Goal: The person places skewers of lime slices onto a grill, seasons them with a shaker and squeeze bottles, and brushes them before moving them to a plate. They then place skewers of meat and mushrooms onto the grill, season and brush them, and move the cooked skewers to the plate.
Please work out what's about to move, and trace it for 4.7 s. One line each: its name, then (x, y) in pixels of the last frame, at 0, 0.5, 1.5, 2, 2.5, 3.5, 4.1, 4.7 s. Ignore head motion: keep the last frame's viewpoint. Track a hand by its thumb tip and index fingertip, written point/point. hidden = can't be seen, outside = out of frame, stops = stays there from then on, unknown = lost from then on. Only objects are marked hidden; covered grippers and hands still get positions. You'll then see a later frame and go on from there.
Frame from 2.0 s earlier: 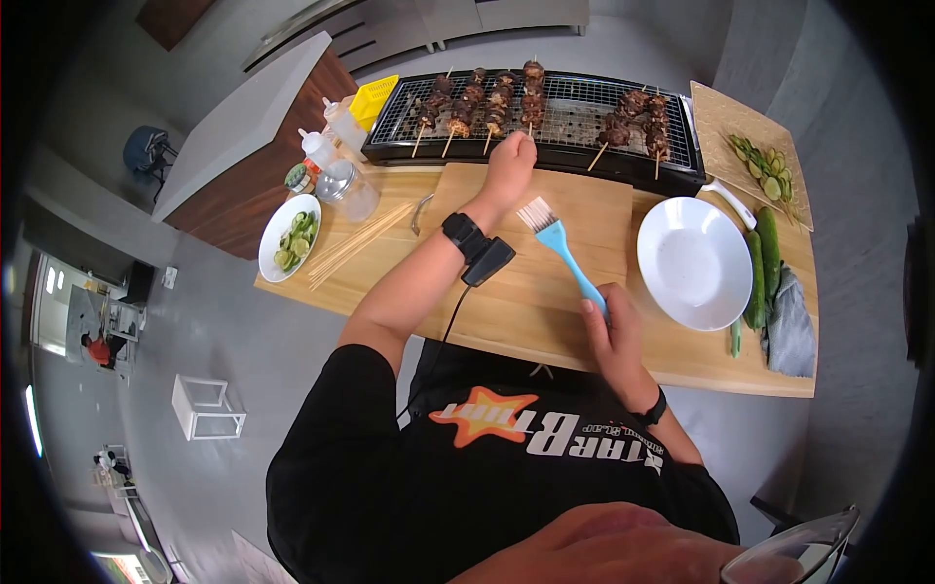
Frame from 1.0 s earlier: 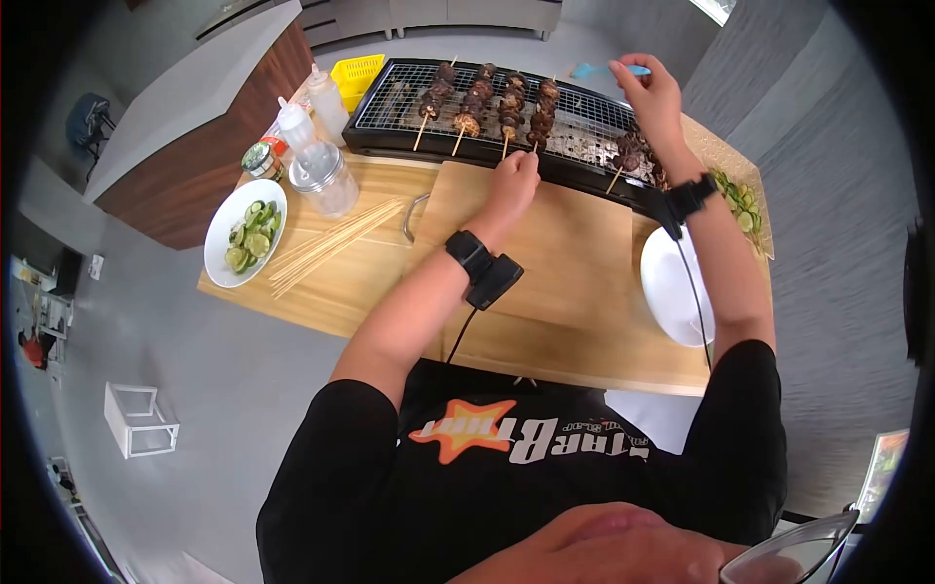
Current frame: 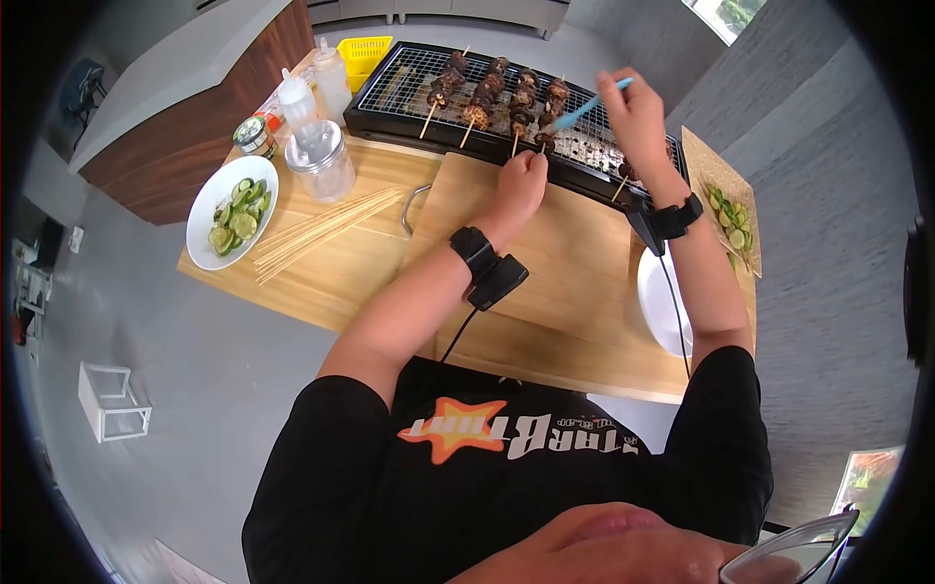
blue basting brush: (584, 108) (580, 85) (562, 89) (610, 144) (660, 226) (632, 253) (627, 256) (616, 260)
meat and mushroom skewer: (485, 95) (485, 95) (485, 95) (485, 95) (485, 95) (486, 71) (496, 93) (498, 96)
left hand: (541, 156)/(539, 174) (542, 157)/(537, 178) (542, 157)/(537, 179) (543, 151)/(541, 178) (553, 169)/(537, 193) (475, 109)/(475, 139) (483, 136)/(466, 157) (349, 157)/(305, 131)
right hand: (597, 78)/(606, 89) (590, 62)/(601, 72) (579, 62)/(578, 78) (648, 159)/(636, 152) (691, 264)/(676, 249) (674, 273)/(655, 265) (670, 271)/(650, 266) (664, 274)/(644, 268)

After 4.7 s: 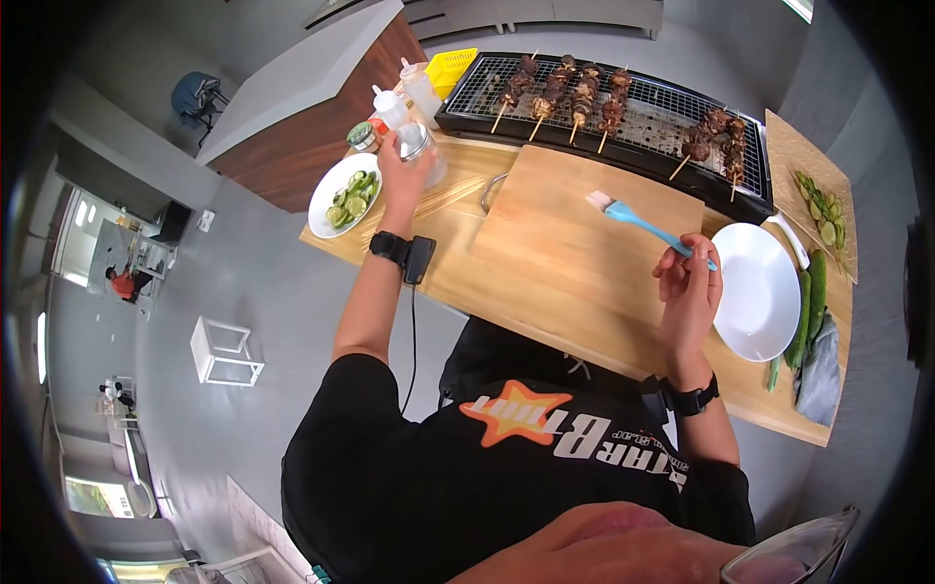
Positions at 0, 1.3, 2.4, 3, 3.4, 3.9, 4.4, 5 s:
clear shaker with metal lid: (419, 152) (553, 55) (443, 145) stops
squeeze bottle of yellow oil: (392, 112) (392, 112) (392, 112) (391, 110) (398, 80) (550, 79) (507, 42) (381, 117)
left hand: (433, 151)/(396, 132) (549, 72)/(564, 43) (456, 148)/(416, 125) (408, 113)/(381, 104) (417, 88)/(392, 63) (540, 95)/(550, 63) (522, 59)/(504, 34) (391, 109)/(376, 100)

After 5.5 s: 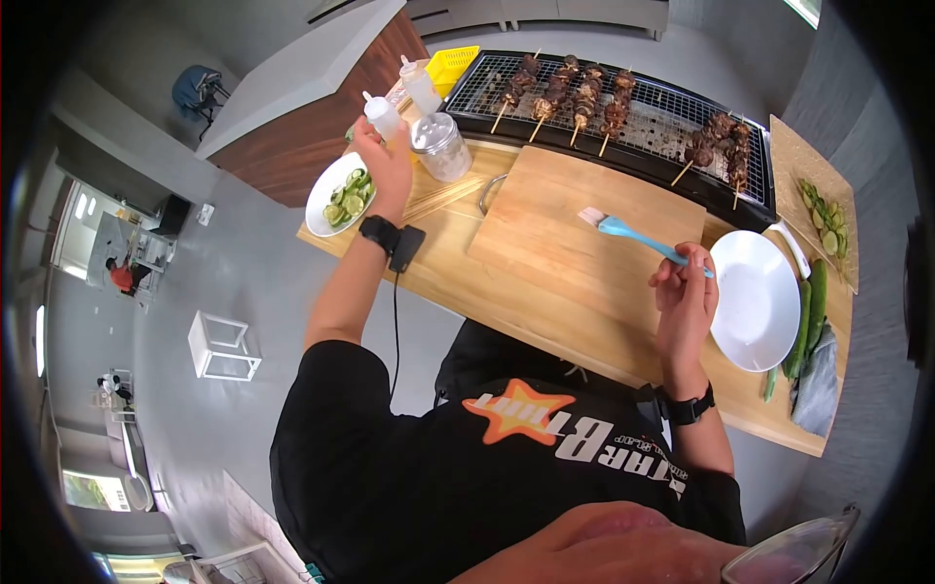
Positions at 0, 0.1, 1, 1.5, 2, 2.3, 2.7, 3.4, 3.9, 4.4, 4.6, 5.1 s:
blue basting brush: (644, 241) (645, 244) (655, 271) (657, 274) (642, 259) (637, 240) (678, 151) (638, 59) (620, 97) (603, 43) (607, 55) (599, 71)
clear shaker with metal lid: (441, 146) (441, 146) (718, 134) (640, 68) (436, 126) (446, 141) stops
left hand: (413, 129)/(367, 120) (437, 141)/(387, 122) (700, 145)/(746, 115) (650, 100)/(635, 29) (454, 130)/(403, 105) (463, 145)/(413, 122) (550, 139)/(547, 138) (591, 140)/(595, 161) (587, 140)/(590, 152) (570, 139)/(574, 150) (569, 139)/(575, 149) (572, 131)/(584, 150)

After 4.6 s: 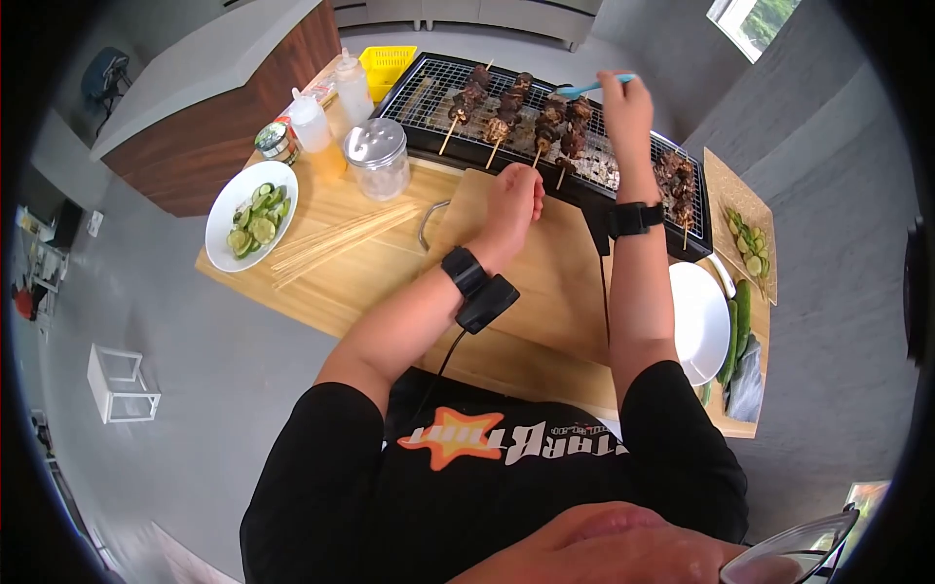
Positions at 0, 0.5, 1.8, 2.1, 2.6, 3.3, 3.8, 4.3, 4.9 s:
blue basting brush: (587, 88) (579, 104) (591, 67) (577, 75) (576, 93) (576, 89) (566, 68) (540, 91) (540, 74)
meat and mushroom skewer: (549, 123) (555, 122) (542, 121) (546, 122) (545, 123) (544, 124) (549, 125) (539, 140) (539, 140)
left hand: (532, 171)/(538, 183) (537, 163)/(547, 184) (548, 168)/(544, 178) (548, 176)/(543, 186) (549, 174)/(543, 183) (545, 172)/(539, 180) (528, 157)/(532, 175) (494, 149)/(507, 168) (510, 153)/(519, 169)
right hand: (600, 73)/(601, 80) (598, 69)/(600, 81) (610, 56)/(609, 60) (592, 63)/(594, 66) (590, 65)/(596, 72) (590, 61)/(598, 75) (577, 56)/(581, 64) (557, 66)/(561, 72) (548, 71)/(555, 73)

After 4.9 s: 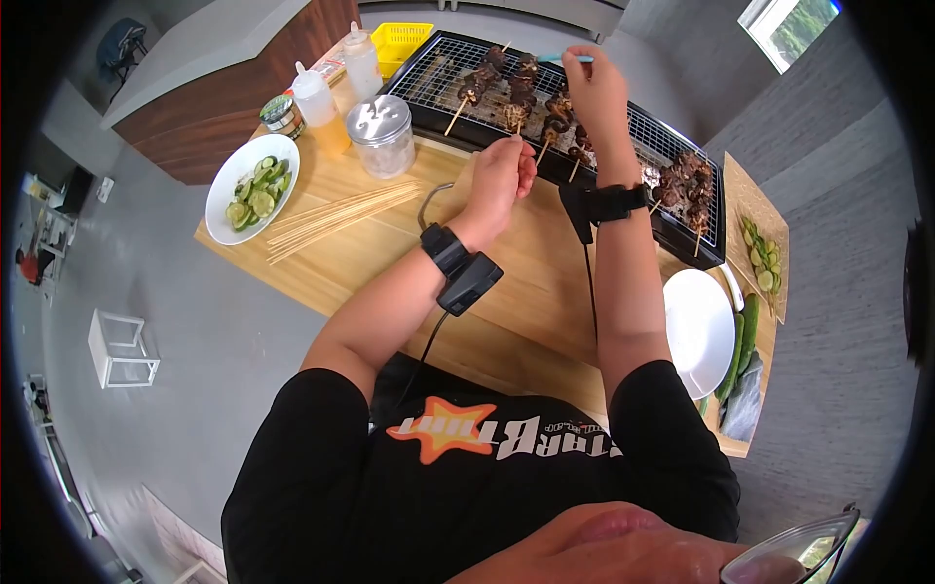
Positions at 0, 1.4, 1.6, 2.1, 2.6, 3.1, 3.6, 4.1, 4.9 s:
blue basting brush: (557, 58) (537, 37) (512, 59) (505, 94) (516, 60) (516, 52) (506, 65) (512, 59) (587, 11)
left hand: (519, 138)/(528, 156) (443, 114)/(465, 137) (436, 120)/(458, 134) (464, 110)/(477, 132) (473, 115)/(486, 133) (478, 117)/(488, 128) (485, 119)/(496, 134) (471, 121)/(468, 129) (473, 121)/(444, 109)
right hand: (566, 55)/(573, 58) (548, 47)/(554, 44) (529, 63)/(535, 61) (520, 64)/(532, 68) (528, 50)/(530, 50) (521, 62)/(517, 48) (516, 70)/(515, 61) (521, 65)/(520, 56) (605, 17)/(596, 7)

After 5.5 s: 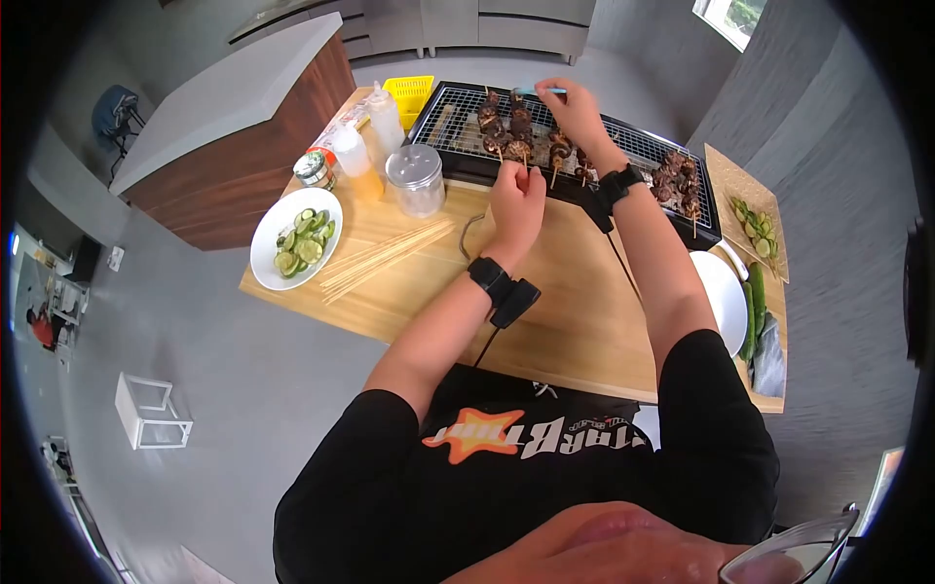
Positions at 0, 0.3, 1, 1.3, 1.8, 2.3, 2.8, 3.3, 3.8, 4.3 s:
blue basting brush: (538, 91) (540, 111) (540, 94) (579, 90) (586, 142) (653, 270) (665, 267) (620, 118) (586, 146) (611, 123)
meat and mushroom skewer: (560, 145) (560, 145) (560, 145) (560, 145) (559, 138) (571, 137) (580, 136) (575, 135) (566, 132) (565, 133)
left hand: (538, 172)/(526, 179) (520, 169)/(518, 191) (519, 175)/(509, 193) (536, 178)/(524, 200) (544, 183)/(550, 203) (556, 172)/(565, 180) (559, 177)/(563, 182) (558, 176)/(563, 189) stops
right hand: (543, 90)/(544, 89) (549, 101)/(551, 102) (540, 103)/(545, 94) (577, 93)/(580, 87) (595, 152)/(593, 146) (667, 285)/(661, 277) (683, 283)/(675, 274) (631, 123)/(624, 117) (597, 141)/(591, 141) (617, 125)/(615, 121)

